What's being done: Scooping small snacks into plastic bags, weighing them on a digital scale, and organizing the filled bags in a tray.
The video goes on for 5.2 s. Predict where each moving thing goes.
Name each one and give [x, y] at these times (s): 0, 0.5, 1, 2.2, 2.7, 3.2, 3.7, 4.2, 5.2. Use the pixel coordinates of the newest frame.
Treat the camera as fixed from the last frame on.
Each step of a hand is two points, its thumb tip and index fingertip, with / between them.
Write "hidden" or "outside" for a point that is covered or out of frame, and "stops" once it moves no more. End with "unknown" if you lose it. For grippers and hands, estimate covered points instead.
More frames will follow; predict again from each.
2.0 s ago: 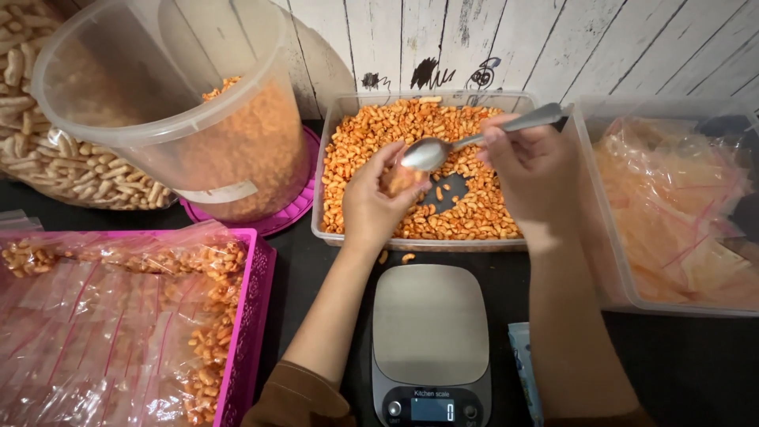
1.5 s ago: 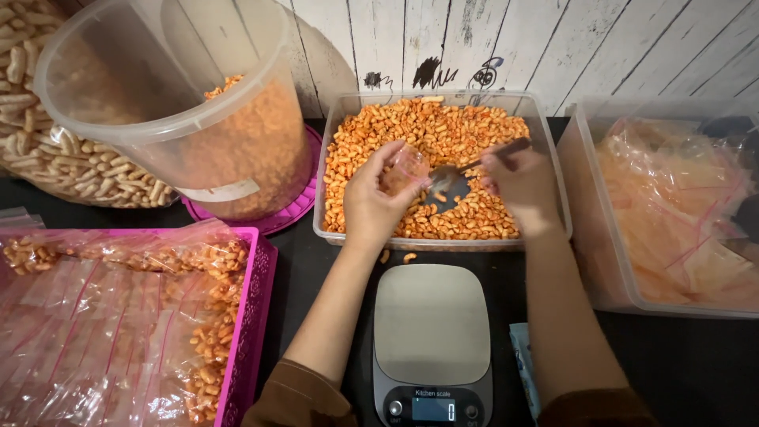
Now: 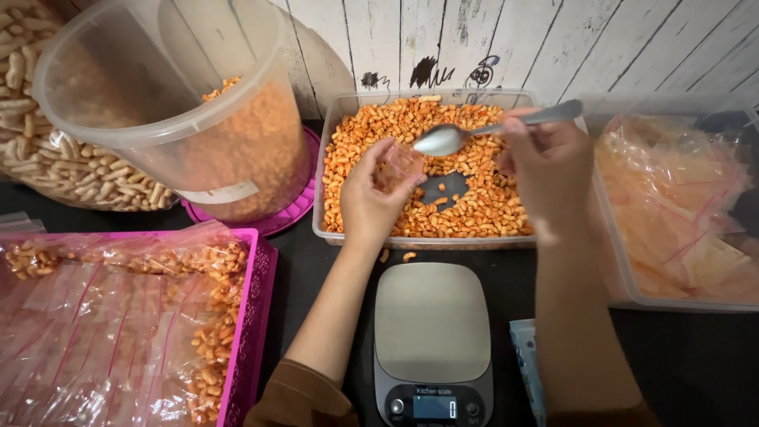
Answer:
metal spoon: [489, 129] [461, 173] [496, 148] [466, 173] [505, 137] [495, 134] [454, 220] [447, 202] [447, 202]
small zip bag: [397, 170] [397, 170] [399, 169] [401, 170] [401, 171] [393, 170] [408, 201] [447, 321] [436, 328]
left hand: [432, 182]/[393, 141] [430, 181]/[393, 140] [431, 182]/[394, 140] [433, 185]/[399, 140] [433, 185]/[399, 140] [418, 170]/[397, 139] [396, 169]/[412, 172] [451, 288]/[449, 264] [358, 267]/[363, 258]
right hand: [508, 122]/[503, 125] [468, 170]/[461, 167] [511, 140]/[514, 145] [472, 167]/[466, 166] [520, 131]/[517, 138] [501, 130]/[501, 129] [446, 244]/[448, 223] [457, 278]/[462, 269] [509, 277]/[508, 258]

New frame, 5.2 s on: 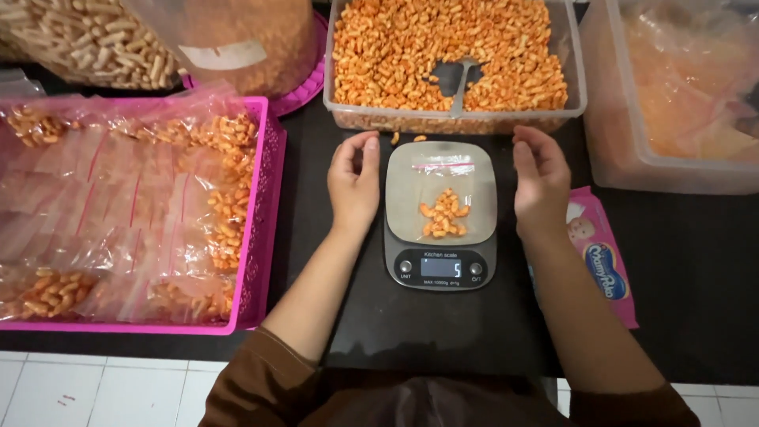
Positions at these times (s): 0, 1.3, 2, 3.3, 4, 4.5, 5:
small zip bag: [445, 202] [297, 247] [20, 297] [30, 284] hidden hidden hidden
small zip bag: hidden hidden hidden hidden hidden [719, 67] [538, 33]
left hand: [370, 140]/[374, 133] [260, 248]/[258, 245] [28, 311]/[15, 323] [523, 131]/[509, 95] [635, 123]/[638, 127] [716, 58]/[710, 48] [552, 43]/[518, 53]
right hand: [522, 145]/[522, 128] [335, 226]/[321, 220] [53, 291]/[29, 247] [540, 137]/[547, 118] [704, 116]/[682, 108] [735, 71]/[746, 60] [576, 45]/[562, 31]

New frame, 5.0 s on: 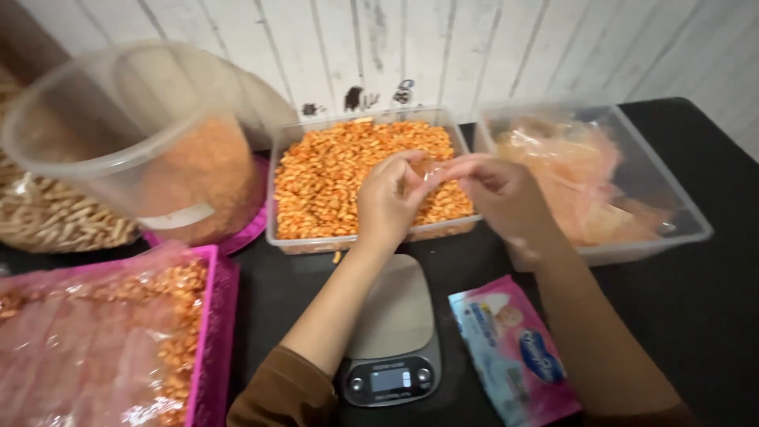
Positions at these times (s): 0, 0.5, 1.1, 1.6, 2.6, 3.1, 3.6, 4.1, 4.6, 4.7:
metal spoon: [384, 206] [384, 206] [393, 169] [395, 174] [385, 138] [389, 177] [393, 177] [395, 142] [395, 163] [389, 171]
small zip bag: [427, 173] [348, 182] [331, 180] [329, 181] [336, 181] [331, 180] [326, 178] [337, 182] stops
left hand: [441, 177]/[418, 187] [373, 197]/[349, 159] [359, 185]/[332, 158] [360, 185]/[332, 158] [365, 192]/[335, 162] [361, 186]/[330, 158] [356, 182]/[323, 157] [369, 195]/[334, 159] stops
right hand: [455, 181]/[442, 172] [382, 176]/[363, 165] [395, 156]/[394, 159] [395, 168]/[394, 171] [393, 127]/[388, 130] [390, 170]/[389, 174] [395, 168]/[392, 172] [399, 129]/[402, 135] [405, 151]/[402, 158] [394, 165]/[391, 167]

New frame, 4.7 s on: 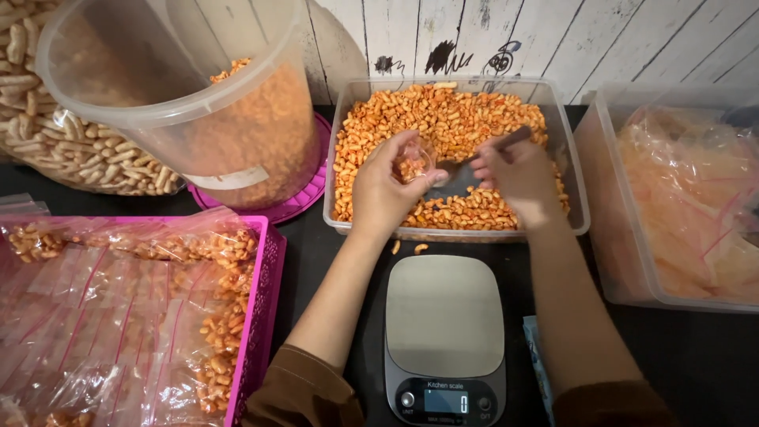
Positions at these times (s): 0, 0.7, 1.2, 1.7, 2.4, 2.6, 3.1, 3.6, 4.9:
metal spoon: [477, 157] [506, 143] [495, 128] [499, 134] [464, 209] stops
small zip bag: [413, 163] [412, 162] [416, 163] [412, 161] [426, 197] [449, 232] [455, 314] [447, 305] [447, 305]
left hand: [449, 182]/[417, 133] [449, 180]/[415, 133] [449, 183]/[417, 134] [430, 157]/[415, 128] [405, 167]/[420, 155] [429, 214]/[451, 205] [457, 294]/[455, 278] [396, 254]/[386, 242] [419, 269]/[414, 270]
right hand: [486, 151]/[479, 152] [515, 131]/[512, 134] [499, 122]/[493, 122] [507, 132]/[505, 140] [464, 261]/[460, 190] [482, 221]/[482, 194] [473, 281]/[470, 273] [487, 278]/[486, 260] [505, 264]/[499, 255]

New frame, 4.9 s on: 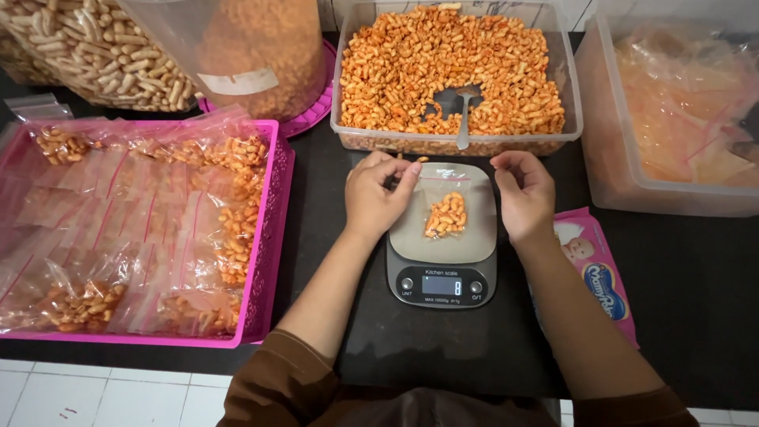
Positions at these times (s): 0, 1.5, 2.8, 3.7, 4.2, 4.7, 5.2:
small zip bag: [445, 205] [95, 292] [17, 312] hidden hidden hidden hidden
small zip bag: hidden hidden hidden hidden hidden [703, 64] [715, 103]
left hand: [419, 168]/[414, 172] [102, 296]/[87, 289] [228, 212]/[182, 194] [619, 128]/[616, 129] [635, 135]/[632, 131] [679, 79]/[687, 58] [686, 138]/[727, 61]
right hand: [499, 172]/[494, 161] [126, 287]/[112, 268] [264, 207]/[252, 195] [680, 133]/[676, 122] [723, 119]/[692, 112] [713, 111]/[718, 104] outside/[746, 95]

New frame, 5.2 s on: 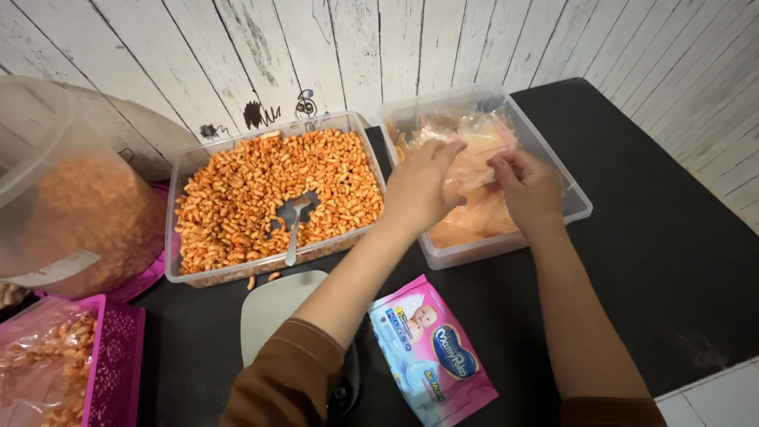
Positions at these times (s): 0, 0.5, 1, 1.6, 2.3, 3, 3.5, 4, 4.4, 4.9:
metal spoon: [294, 231] [294, 231] [294, 231] [294, 231] [294, 231] [294, 231] [294, 231] [291, 235] [317, 160] [310, 172]
small zip bag: [472, 173] [483, 178] [482, 177] [479, 181] [462, 172] [319, 170] [248, 206] [228, 204] stops
left hand: [465, 204]/[462, 144] [465, 199]/[476, 178] [473, 202]/[482, 175] [478, 200]/[471, 179] [444, 168]/[439, 164] [332, 182]/[318, 182] [277, 238]/[232, 164] [256, 216]/[225, 181] stops
right hand: [497, 159]/[490, 161] [502, 157]/[493, 161] [490, 159]/[481, 167] [502, 153]/[492, 155] [485, 183]/[485, 167] [391, 174]/[379, 159] [257, 207]/[239, 196] [296, 243]/[289, 237] [314, 151]/[323, 168] [319, 161]/[316, 172]

